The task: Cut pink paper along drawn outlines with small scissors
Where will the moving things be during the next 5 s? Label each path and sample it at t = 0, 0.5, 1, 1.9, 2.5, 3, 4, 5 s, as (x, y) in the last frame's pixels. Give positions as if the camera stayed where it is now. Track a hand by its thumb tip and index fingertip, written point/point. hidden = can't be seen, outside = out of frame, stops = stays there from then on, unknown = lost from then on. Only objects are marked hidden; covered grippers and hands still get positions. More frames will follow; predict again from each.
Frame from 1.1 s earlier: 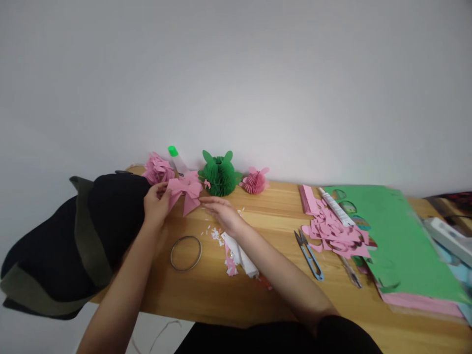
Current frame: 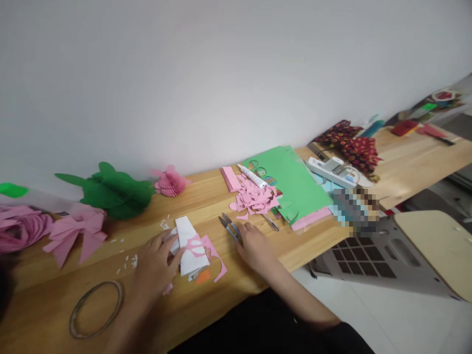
pink paper bow: (77, 232) (77, 232) (77, 232) (60, 247) (20, 286) (20, 286) (20, 286) (56, 276)
wavy pink paper cutout: hidden hidden hidden hidden hidden (32, 224) (28, 222) (143, 222)
left hand: (179, 247)/(179, 240) (195, 216)/(195, 208) (138, 222)/(136, 228) (83, 263)/(88, 266) (87, 226)/(81, 224) (15, 230)/(20, 225) outside/(19, 224) (64, 238)/(66, 236)
right hand: (241, 241)/(236, 233) (245, 209)/(241, 208) (240, 207)/(236, 211) (90, 255)/(85, 246) (103, 254)/(102, 257) (96, 226)/(92, 222) unknown

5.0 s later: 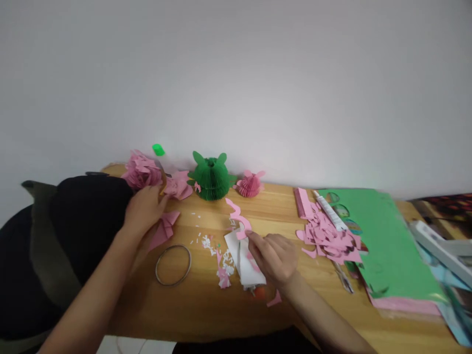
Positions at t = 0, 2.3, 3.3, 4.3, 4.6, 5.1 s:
pink paper bow: (164, 225) (170, 191) stops
white tissue: (247, 261) (247, 261) (244, 253) (247, 254) (249, 249) (257, 231)
wavy pink paper cutout: (238, 217) (297, 202) stops
left hand: (169, 195)/(167, 194) (181, 247)/(184, 237) (189, 237)/(194, 231) (244, 246)/(242, 250) (246, 234)/(246, 238) (254, 231)/(257, 221)
right hand: (252, 236)/(246, 232) (308, 227)/(301, 220) (250, 255)/(248, 243) (251, 262)/(244, 241) (248, 243)/(246, 233) (261, 230)/(256, 229)

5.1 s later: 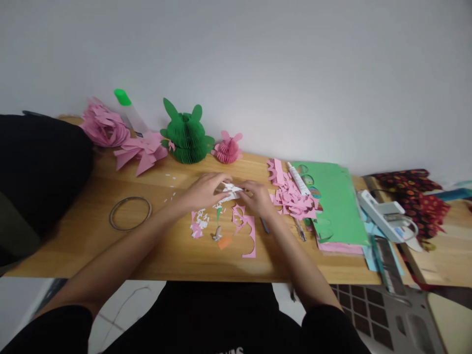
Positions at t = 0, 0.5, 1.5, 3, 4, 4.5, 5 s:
metal bangle: (131, 213) (131, 213) (132, 211) (123, 210) (167, 177) stops
white tissue: (230, 191) (237, 186) (225, 198) (160, 205) (170, 221) (214, 225) (231, 219)
small pink and white paper scraps: (199, 223) (199, 223) (199, 223) (199, 223) (199, 223) (232, 211) (246, 213)
left hand: (228, 191)/(232, 183) (229, 181)/(234, 185) (139, 201)/(143, 201) (134, 218)/(130, 201) (175, 185)/(176, 175) (206, 187)/(208, 180) (290, 191)/(291, 193)
right hand: (235, 191)/(230, 191) (240, 190)/(233, 186) (231, 191)/(219, 196) (166, 203)/(167, 205) (183, 222)/(179, 222) (217, 228)/(217, 228) (238, 225)/(235, 215)

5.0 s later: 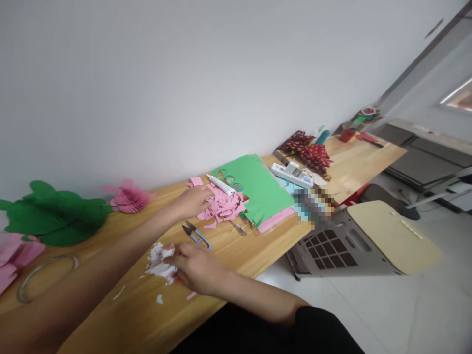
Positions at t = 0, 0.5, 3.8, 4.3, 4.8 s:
white tissue: (165, 265) (171, 259) (163, 254) stops
folded pink paper strip: (196, 183) hidden (196, 183) (199, 182) (165, 195)
small pink and white paper scraps: (157, 256) (159, 277) stops
right hand: (168, 268)/(163, 260) (185, 258)/(174, 254) (191, 190)/(194, 188) (205, 189)/(199, 187) (166, 199)/(167, 203)

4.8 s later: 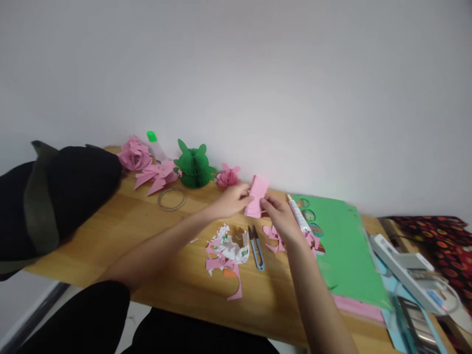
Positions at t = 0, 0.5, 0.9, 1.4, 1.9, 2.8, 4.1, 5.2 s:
metal bangle: (172, 199) (159, 206) (131, 205) (162, 199) (168, 198) (168, 197) (141, 182) (169, 193)
wavy pink paper cutout: (254, 198) (254, 198) (254, 198) (254, 198) (254, 198) (241, 203) hidden (184, 201)
folded pink paper strip: (257, 197) (181, 210) (168, 201) (169, 199) (169, 199) (169, 199) (169, 195) (194, 204)
left hand: (251, 199)/(255, 197) (151, 217)/(158, 219) (122, 219)/(130, 223) (156, 209)/(163, 213) (164, 209)/(166, 214) (233, 221)/(240, 217) (142, 194)/(143, 197) (164, 204)/(165, 207)
right hand: (258, 201)/(256, 204) (179, 208)/(180, 211) (164, 203)/(165, 205) (177, 209)/(174, 215) (235, 206)/(230, 207) (242, 211)/(240, 211) (159, 201)/(170, 209) (198, 205)/(197, 213)

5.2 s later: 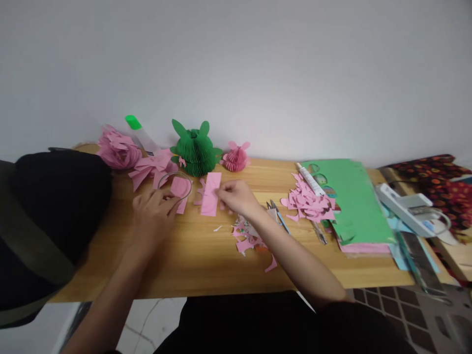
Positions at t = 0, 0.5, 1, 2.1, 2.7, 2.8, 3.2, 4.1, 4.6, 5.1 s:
folded pink paper strip: (211, 194) (201, 182) (197, 182) (214, 194) (210, 194) stops
white glue tube: (310, 180) (310, 180) (310, 180) (310, 180) (308, 178) (308, 181) (323, 186) (275, 199) (191, 213) (165, 218)
green paper sheet with holes: (350, 201) (350, 201) (350, 201) (350, 201) (364, 203) (365, 202) (377, 202) (366, 208) stops
left hand: (176, 200)/(178, 203) (173, 203)/(174, 205) (179, 200)/(178, 203) (240, 189)/(238, 187) (274, 219)/(275, 207) (265, 221)/(267, 209) (274, 214)/(272, 205) (268, 203)/(267, 194) (198, 217)/(196, 207) (25, 211)/(4, 223)
right hand: (214, 194)/(219, 203) (203, 184)/(197, 190) (198, 182)/(200, 186) (281, 193)/(276, 197) (306, 183)/(308, 185) (304, 187)/(307, 189) (322, 189)/(316, 192) (275, 205)/(271, 197) (186, 225)/(181, 220) (151, 226)/(158, 226)

